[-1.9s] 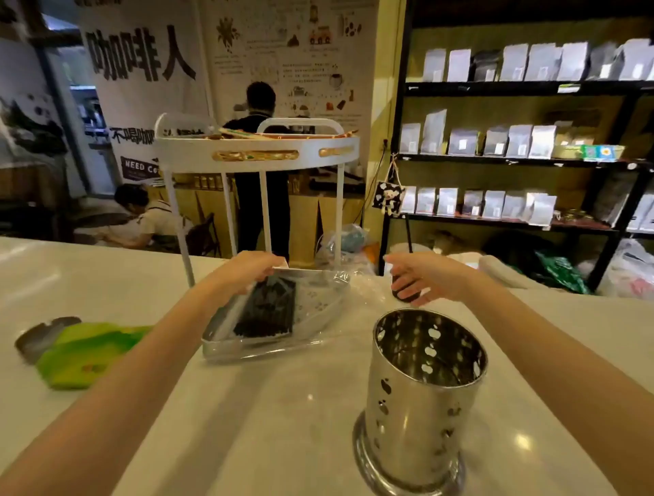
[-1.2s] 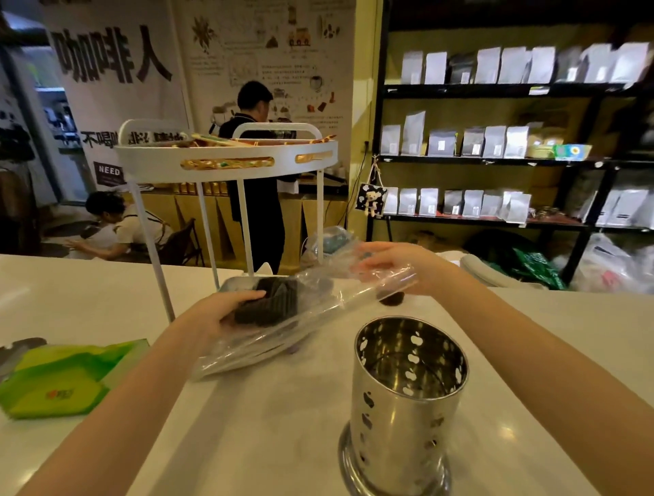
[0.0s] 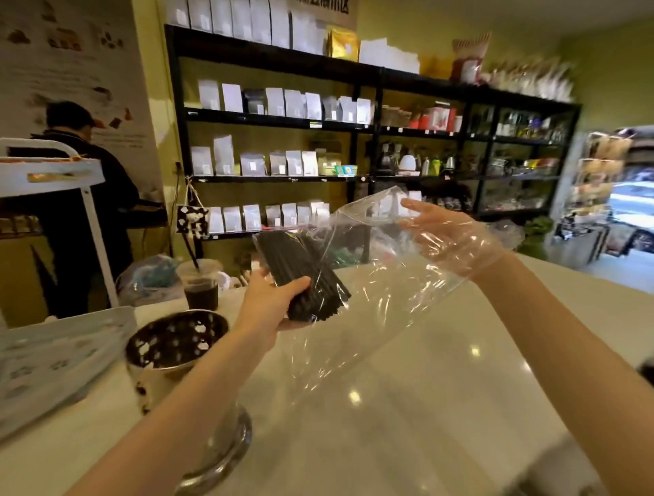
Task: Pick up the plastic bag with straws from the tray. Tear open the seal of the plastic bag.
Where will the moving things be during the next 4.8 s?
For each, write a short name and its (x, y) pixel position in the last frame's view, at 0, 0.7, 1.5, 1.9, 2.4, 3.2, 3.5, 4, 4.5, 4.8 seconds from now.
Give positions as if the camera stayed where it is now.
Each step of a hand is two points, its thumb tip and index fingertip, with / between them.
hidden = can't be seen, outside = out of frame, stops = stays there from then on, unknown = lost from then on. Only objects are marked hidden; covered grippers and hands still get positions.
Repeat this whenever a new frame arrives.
clear plastic bag: (373, 281) (359, 388) (358, 393) (358, 396) (356, 397) (359, 407) (370, 397) (357, 393) (367, 387) (372, 392)
bundle of black straws: (304, 274) (305, 371) (313, 379) stops
left hand: (309, 279)/(283, 264) (311, 368)/(277, 343) (295, 423)/(306, 383) (297, 423)/(305, 383) (298, 433)/(305, 385) (342, 461)/(356, 415) (419, 468)/(412, 417) (409, 430)/(409, 425) (416, 427)/(420, 384) (419, 418)/(422, 387)
right hand: (405, 224)/(389, 199) (400, 358)/(403, 329) (310, 462)/(293, 447) (295, 460)/(294, 456) (305, 444)/(300, 444) (369, 490)/(355, 481) outside (416, 425)/(401, 420) (444, 430)/(439, 430) (481, 473)/(474, 465)

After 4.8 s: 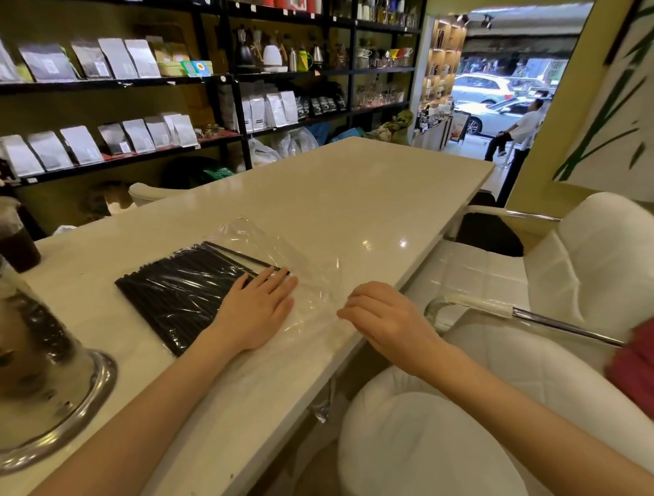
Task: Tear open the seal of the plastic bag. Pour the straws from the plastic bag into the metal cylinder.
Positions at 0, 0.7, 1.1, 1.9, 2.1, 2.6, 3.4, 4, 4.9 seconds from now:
clear plastic bag: (245, 286) (276, 312) (258, 326) (224, 244) (202, 214) (181, 176) outside outside outside
bundle of black straws: (186, 294) (186, 294) (200, 295) (180, 257) (160, 256) (65, 209) outside outside outside
left hand: (295, 294)/(298, 269) (259, 274)/(255, 257) (154, 302)/(136, 301) (161, 263)/(193, 273) (141, 249)/(181, 257) (18, 182)/(88, 175) outside outside outside
right hand: (344, 315)/(339, 312) (334, 290)/(325, 295) (287, 255)/(298, 243) (144, 115)/(144, 127) (118, 71)/(121, 95) outside outside outside outside

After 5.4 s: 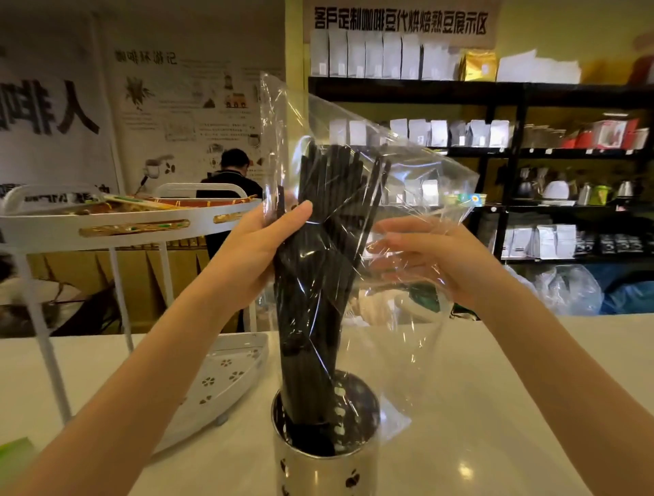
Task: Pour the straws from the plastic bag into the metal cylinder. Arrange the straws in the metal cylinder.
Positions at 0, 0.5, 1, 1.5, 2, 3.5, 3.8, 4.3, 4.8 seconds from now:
clear plastic bag: (363, 261) (362, 252) (362, 246) (366, 235) (385, 188) (476, 276) (497, 360) (475, 463) outside
bundle of black straws: (317, 291) (315, 309) (318, 358) (324, 395) stops
left hand: (311, 202)/(324, 200) (293, 189)/(320, 199) (294, 241)/(327, 257) (293, 232)/(321, 210) (284, 244)/(323, 219) (480, 378)/(533, 316) outside/(532, 459) outside outside
right hand: (383, 241)/(373, 228) (384, 225)/(371, 214) (383, 225)/(375, 213) (393, 219)/(381, 207) (414, 198)/(407, 184) (517, 229)/(523, 247) (526, 293)/(546, 305) (537, 386)/(530, 388) (522, 410)/(517, 383)

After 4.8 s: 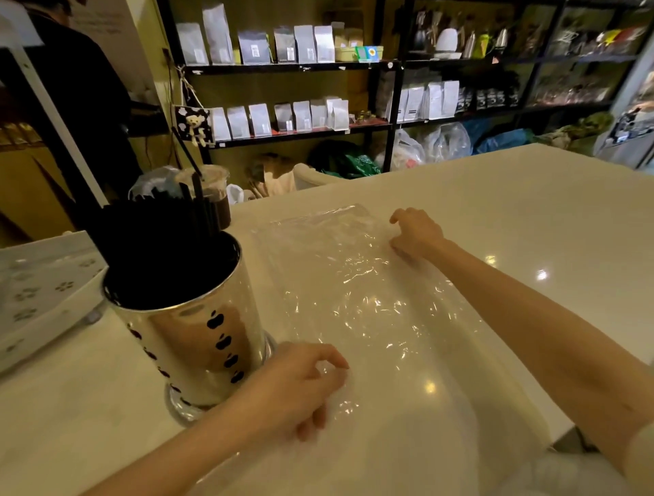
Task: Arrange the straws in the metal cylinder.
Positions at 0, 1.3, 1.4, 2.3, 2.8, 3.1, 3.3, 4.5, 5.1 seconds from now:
clear plastic bag: (363, 322) (352, 302) stops
bundle of black straws: (163, 256) (160, 250) (163, 250) (168, 252) (176, 249) (162, 249) (159, 260) (144, 271) (145, 265)
single black straw: hidden hidden hidden hidden hidden hidden hidden (213, 253) (207, 173)
left hand: (343, 365)/(354, 363) (162, 206)/(87, 86) (162, 238)/(110, 143) (196, 265)/(200, 215) (192, 264)/(209, 222) (191, 268)/(198, 220) (177, 316)/(206, 243) (115, 205)/(164, 202) (111, 193)/(167, 175)
right hand: (396, 239)/(394, 219) (191, 230)/(164, 170) (175, 236)/(152, 165) (168, 246)/(125, 194) (183, 233)/(151, 173) (169, 240)/(125, 188) (179, 270)/(139, 185) (206, 236)/(174, 221) (198, 122)/(166, 62)

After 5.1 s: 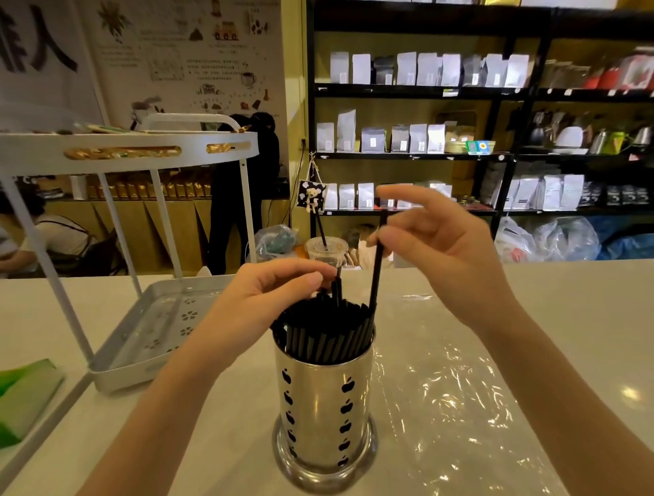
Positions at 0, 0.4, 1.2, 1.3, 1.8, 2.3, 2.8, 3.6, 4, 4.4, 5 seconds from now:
single black straw: (377, 268) (386, 204) (295, 250) (305, 271) hidden hidden hidden hidden hidden hidden hidden
single black straw: hidden hidden hidden hidden (356, 306) (359, 282) (387, 199) (306, 255) (334, 308) hidden hidden
single black straw: hidden hidden hidden hidden hidden hidden hidden hidden hidden (371, 320) (405, 242)
left hand: (316, 273)/(345, 263) (297, 253)/(317, 239) (300, 200)/(304, 170) (317, 231)/(324, 212) (330, 286)/(337, 292) (333, 269)/(346, 258) (306, 248)/(328, 231) (323, 229)/(325, 185) (335, 290)/(351, 285) (330, 293)/(351, 284) (365, 281)/(372, 262)
right hand: (379, 232)/(371, 196) (456, 157)/(469, 135) (378, 263)/(351, 280) (379, 271)/(352, 281) (362, 287)/(340, 273) (361, 246)/(343, 238) (464, 150)/(455, 132) (375, 266)/(357, 270) (384, 310)/(362, 292) (371, 329)/(361, 298) (434, 167)/(434, 145)

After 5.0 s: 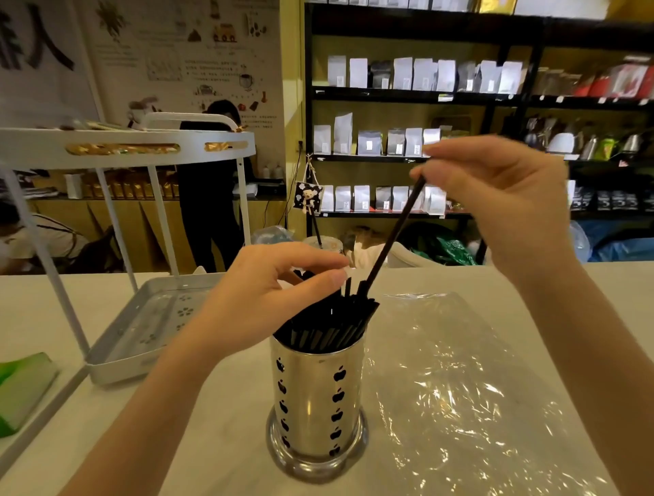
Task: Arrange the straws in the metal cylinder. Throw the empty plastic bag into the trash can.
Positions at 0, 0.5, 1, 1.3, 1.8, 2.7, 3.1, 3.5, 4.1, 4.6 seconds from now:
clear plastic bag: (455, 401) (455, 401) (455, 401) (455, 401) (455, 401) (455, 401) (455, 401) (456, 417) (467, 412) (499, 409)
bundle of black straws: (325, 322) (325, 322) (325, 322) (325, 322) (318, 315) (318, 322) (309, 322) stops
single black straw: (394, 235) (308, 181) (298, 254) hidden hidden hidden hidden hidden hidden hidden
left hand: (357, 271)/(364, 254) (237, 158)/(231, 132) (309, 239)/(313, 206) (300, 278)/(325, 279) (304, 367)/(296, 253) (338, 364)/(325, 249) (448, 337)/(477, 320) (417, 383)/(393, 339) (418, 380)/(399, 337) (415, 336)/(403, 321)
right hand: (422, 164)/(422, 143) (405, 209)/(404, 199) (375, 253)/(349, 256) (370, 357)/(331, 280) (326, 362)/(300, 270) (325, 371)/(312, 278) (413, 303)/(396, 273) (483, 359)/(499, 342) (491, 367)/(514, 351) (571, 335)/(569, 312)

